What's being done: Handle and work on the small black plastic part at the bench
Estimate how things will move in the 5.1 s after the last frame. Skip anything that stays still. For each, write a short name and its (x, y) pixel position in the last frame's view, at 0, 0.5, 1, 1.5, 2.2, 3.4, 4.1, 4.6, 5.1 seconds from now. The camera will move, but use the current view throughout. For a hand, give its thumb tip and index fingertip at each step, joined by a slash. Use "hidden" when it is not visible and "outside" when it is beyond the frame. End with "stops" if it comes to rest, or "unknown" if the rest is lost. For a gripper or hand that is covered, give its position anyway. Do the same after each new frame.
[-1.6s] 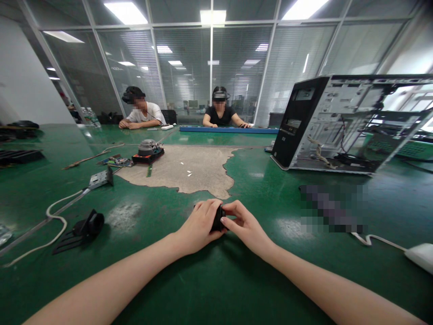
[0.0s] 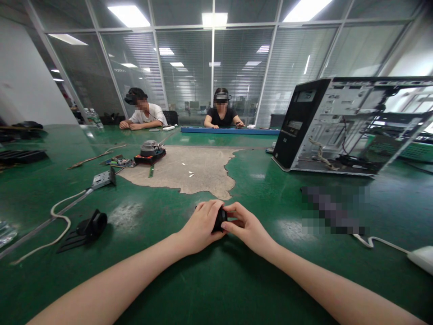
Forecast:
left hand: (223, 229)/(227, 208) (221, 233)/(227, 200) (225, 237)/(224, 207) (223, 233)/(223, 209) (223, 237)/(222, 211) stops

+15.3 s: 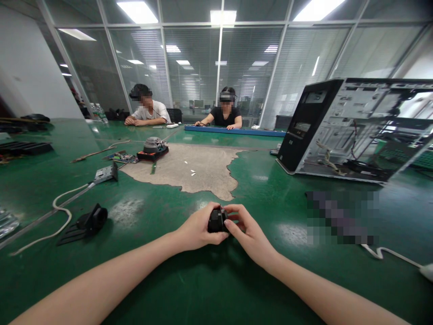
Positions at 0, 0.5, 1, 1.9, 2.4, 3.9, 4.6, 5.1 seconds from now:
left hand: (224, 235)/(224, 211) (225, 234)/(224, 211) (224, 235)/(224, 210) (223, 224)/(220, 206) (225, 242)/(228, 213) (222, 229)/(223, 211) (218, 226)/(223, 213) (220, 234)/(223, 210)
right hand: (228, 221)/(224, 211) (227, 222)/(225, 213) (227, 221)/(223, 212) (230, 219)/(232, 209) (224, 224)/(226, 221) (226, 222)/(230, 215) (226, 226)/(229, 217) (226, 222)/(226, 214)

